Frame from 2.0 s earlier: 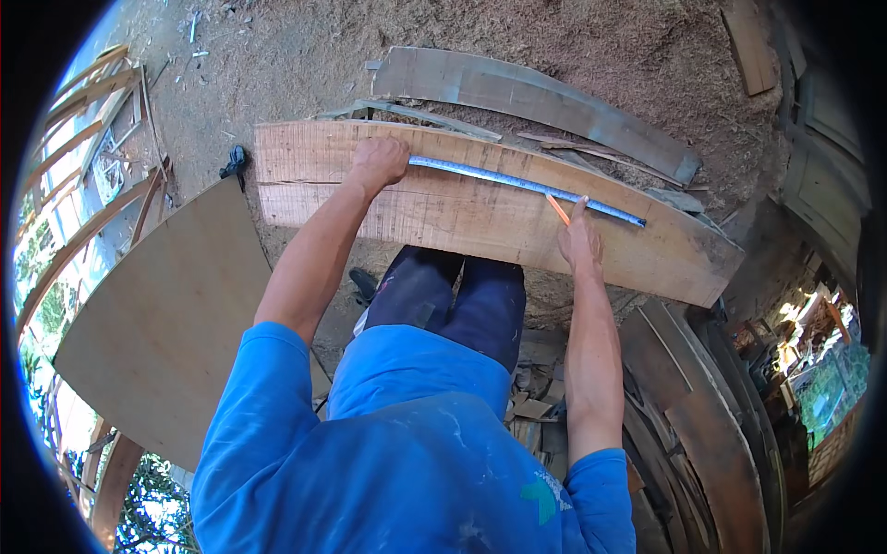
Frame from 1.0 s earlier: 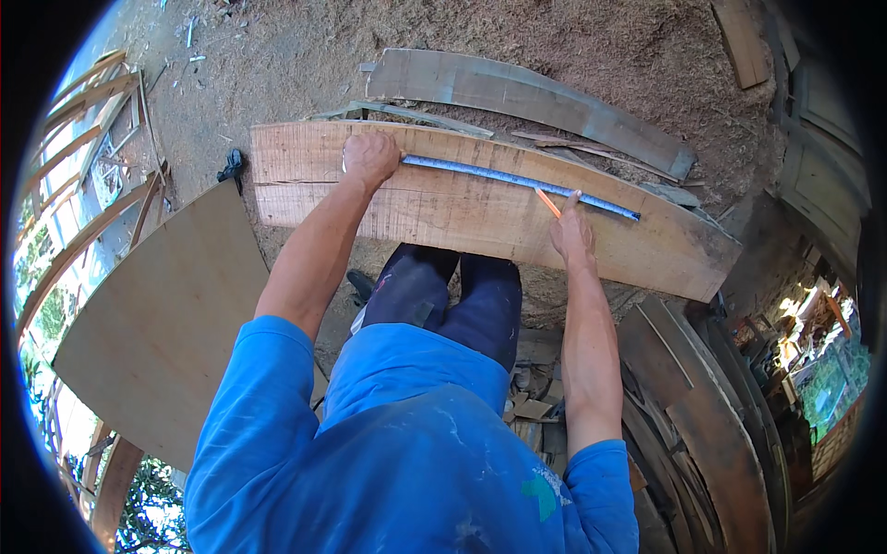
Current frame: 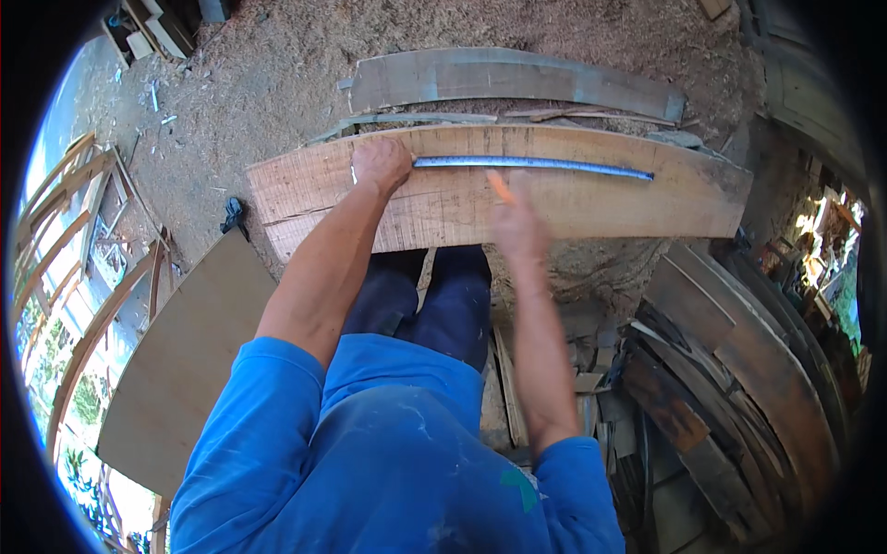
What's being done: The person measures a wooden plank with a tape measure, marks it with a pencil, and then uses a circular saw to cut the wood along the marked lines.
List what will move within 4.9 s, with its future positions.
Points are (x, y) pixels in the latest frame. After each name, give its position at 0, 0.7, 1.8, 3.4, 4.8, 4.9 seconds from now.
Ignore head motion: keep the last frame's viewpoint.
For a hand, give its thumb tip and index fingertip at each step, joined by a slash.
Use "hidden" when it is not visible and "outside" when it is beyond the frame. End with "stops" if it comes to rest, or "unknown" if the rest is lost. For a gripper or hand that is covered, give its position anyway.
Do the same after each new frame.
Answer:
tape measure with blue blade: (414, 162) (416, 166) (416, 161) (400, 155) (324, 251) (328, 250)
orange pencil: (499, 187) (418, 183) (424, 175) (421, 221) (537, 317) (604, 314)
left hand: (399, 155)/(393, 159) (408, 156)/(394, 156) (412, 158)/(396, 157) (404, 151)/(379, 148) (353, 245)/(346, 240) (362, 244)/(352, 239)
right hand: (504, 207)/(522, 179) (419, 223)/(427, 192) (421, 211)/(432, 184) (413, 248)/(425, 232) (540, 333)/(544, 321) (602, 344)/(606, 328)

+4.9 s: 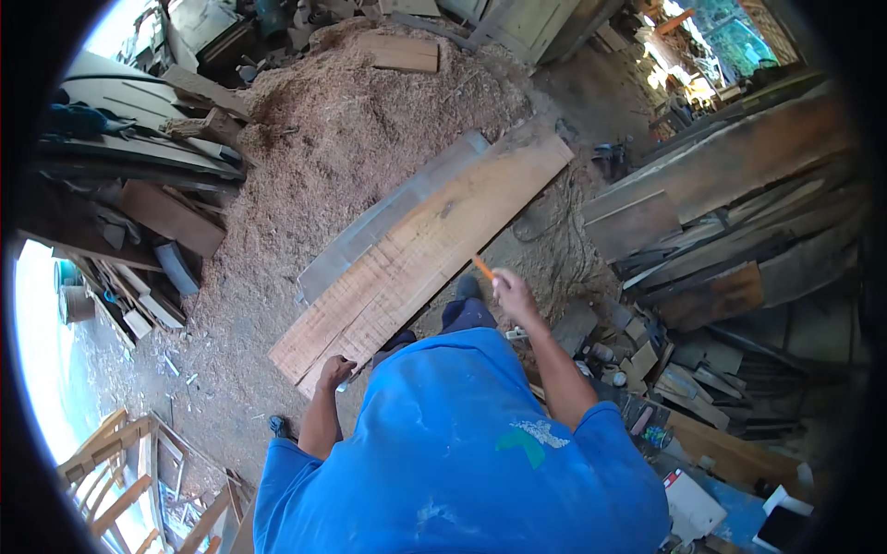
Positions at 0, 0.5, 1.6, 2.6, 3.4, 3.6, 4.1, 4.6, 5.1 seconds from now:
tape measure with blue blade: (344, 384) (374, 396) (486, 363) (548, 408) (569, 406) (569, 406) (569, 406) hidden hidden
orange pencil: (484, 269) (773, 208) hidden hidden hidden hidden hidden hidden hidden
wooden carpenter's square: hidden hidden hidden (575, 453) (555, 460) (550, 462) (537, 418) (497, 233) (487, 228)
left hand: (359, 363)/(354, 368) (391, 369)/(388, 370) (500, 339)/(490, 353) (559, 405)/(558, 417) (567, 455)/(573, 462) (565, 461)/(568, 474) (557, 426)/(543, 451) (496, 263)/(476, 250) (501, 265)/(477, 238)
right hand: (502, 282)/(498, 275) (786, 228)/(793, 215) unknown

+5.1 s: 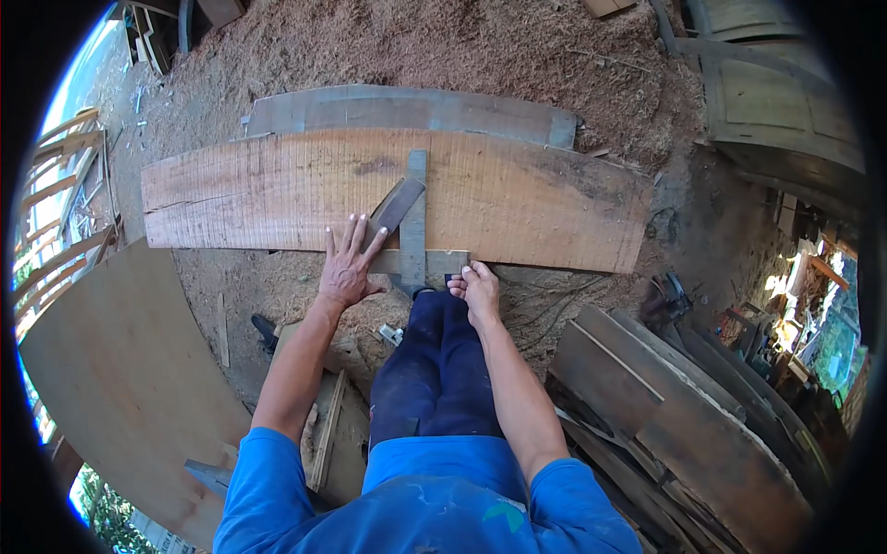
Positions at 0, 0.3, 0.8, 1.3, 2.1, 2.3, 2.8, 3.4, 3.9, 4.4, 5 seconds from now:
orange pencil: hidden hidden hidden hidden hidden hidden hidden (438, 171) (427, 273) (608, 272) (634, 235)
long wooden plank: (392, 191) (392, 191) (392, 191) (392, 191) (392, 191) (392, 191) (392, 191) (392, 191) (392, 191) (392, 191) (476, 194)
wooden carpenter's square: (410, 229) (409, 234) (410, 232) (406, 230) (420, 230) (390, 223) (412, 231) (414, 229) (408, 230) (403, 225) (380, 224)
left hand: (383, 285)/(383, 229) (376, 287)/(387, 233) (373, 279)/(387, 228) (371, 279)/(384, 226) (374, 277)/(390, 226) (358, 273)/(371, 224) (376, 273)/(389, 223) (375, 274)/(390, 227) (372, 273)/(389, 226) (383, 246)/(380, 220) (367, 235)/(364, 195)
right hand: (466, 266)/(460, 262) (463, 273)/(456, 270) (461, 272)/(464, 258) (457, 271)/(463, 258) (471, 279)/(481, 265) (541, 280)/(560, 257) unknown

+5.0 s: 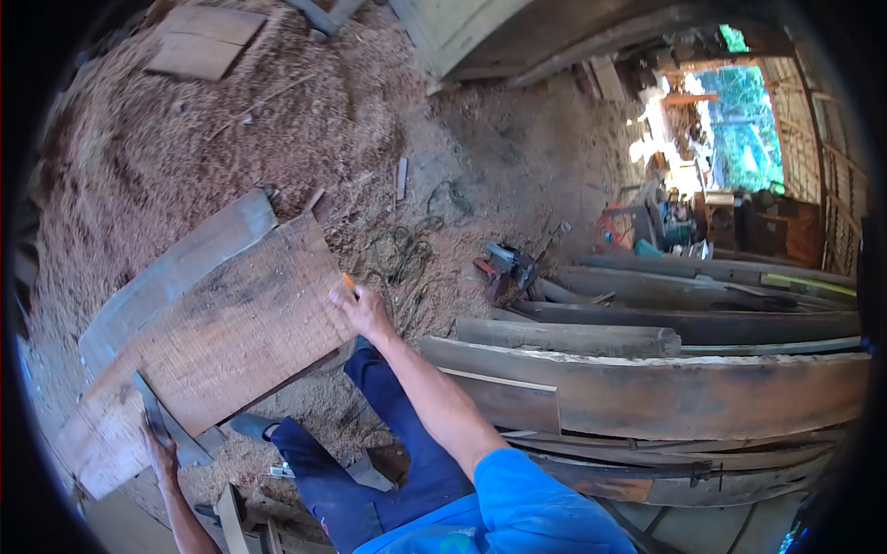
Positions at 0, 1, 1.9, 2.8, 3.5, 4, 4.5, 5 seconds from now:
orange pencil: (349, 283) (345, 378) (389, 347) hidden hidden hidden hidden hidden
long wooden plank: (201, 353) (278, 303) stops
wooden carpenter's square: (166, 422) (266, 356) (257, 359) (238, 381) (244, 380) (254, 381) (277, 349) (287, 341)
red and grey circular saw: (504, 271) (504, 271) (504, 271) (504, 271) hidden hidden (475, 289) (439, 400)
left hand: (166, 435)/(142, 408) (264, 378)/(238, 338) (270, 409)/(241, 354) (238, 408)/(223, 369) (244, 404)/(234, 369) (258, 406)/(246, 375) (275, 381)/(263, 349) (276, 365)/(273, 339)
right hand: (330, 294)/(345, 294) (328, 368)/(327, 370) (386, 388)/(385, 369) (554, 250)/(548, 242) (425, 288)/(419, 278) (476, 272)/(478, 262) (468, 298)/(473, 288) (451, 429)/(455, 401)

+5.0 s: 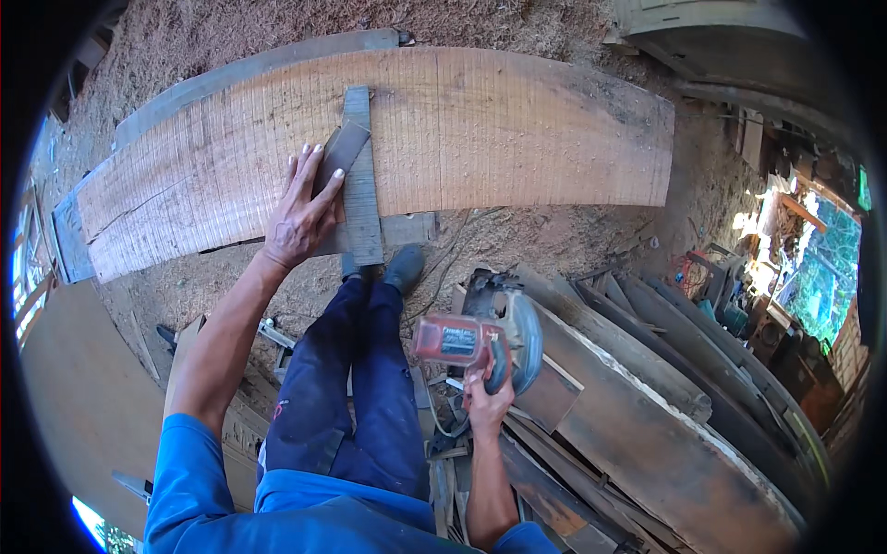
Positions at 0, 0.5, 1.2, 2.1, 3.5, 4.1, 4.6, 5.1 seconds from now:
wooden carpenter's square: (356, 183) (359, 178) (359, 181) (348, 182) (348, 184) (353, 170) (354, 159) (355, 148)
red and grey circular saw: (482, 337) (480, 345) (442, 338) (413, 303) (403, 274) (399, 248) (396, 223) (393, 194)
left hand: (326, 205)/(340, 172) (330, 193)/(344, 162) (336, 196)/(335, 158) stops
right hand: (477, 374)/(499, 346) (470, 387)/(489, 364) (432, 396)/(451, 366) (394, 367)/(414, 333) (387, 343)/(402, 319) unknown

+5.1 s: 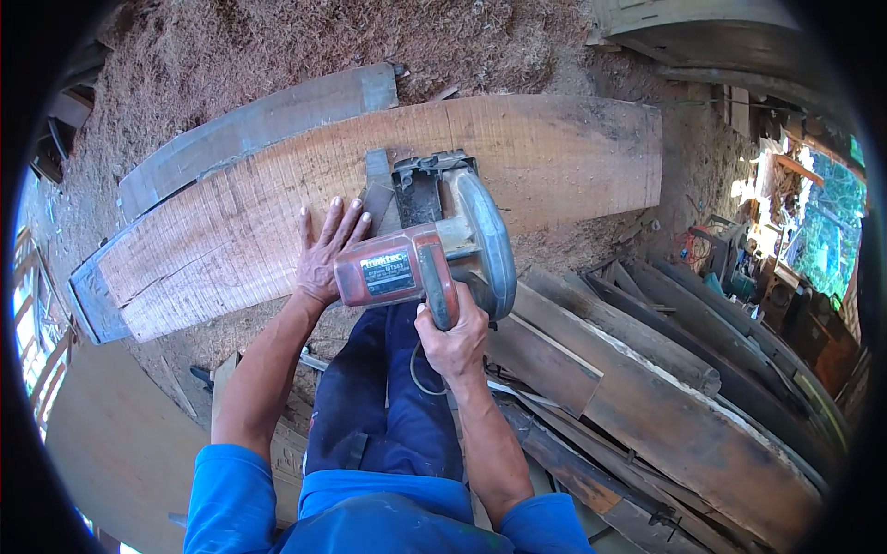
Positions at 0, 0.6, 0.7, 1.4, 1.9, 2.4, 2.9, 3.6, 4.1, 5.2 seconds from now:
long wooden plank: (340, 187) (340, 187) (340, 187) (340, 187) (340, 187) (340, 187) (340, 187) (384, 166) (389, 114) (246, 229)
wooden carpenter's square: (378, 198) (380, 187) (380, 186) (399, 270) (399, 259) (388, 237) (389, 229) (341, 265) (376, 236) (423, 268)
red and grey circular saw: (430, 249) (426, 227) (426, 222) (422, 190) (416, 163) (402, 82) (579, 229) (580, 247) (602, 242) (494, 291)
left hand: (367, 257)/(365, 215) (369, 262)/(370, 219) (366, 260)/(371, 219) (372, 262)/(375, 227) (375, 265)/(375, 222) (374, 263)/(371, 219) (371, 254)/(364, 215) (343, 291)/(329, 246) (368, 273)/(361, 229) (404, 288)/(408, 274)
right hand: (426, 306)/(435, 295) (423, 279)/(430, 270) (422, 274)/(427, 265) (414, 235)/(423, 216) (410, 202)/(419, 194) (400, 107)/(418, 87) (595, 232)/(600, 207) (562, 234)/(562, 228) (563, 227)/(563, 221) (393, 120)/(407, 100)

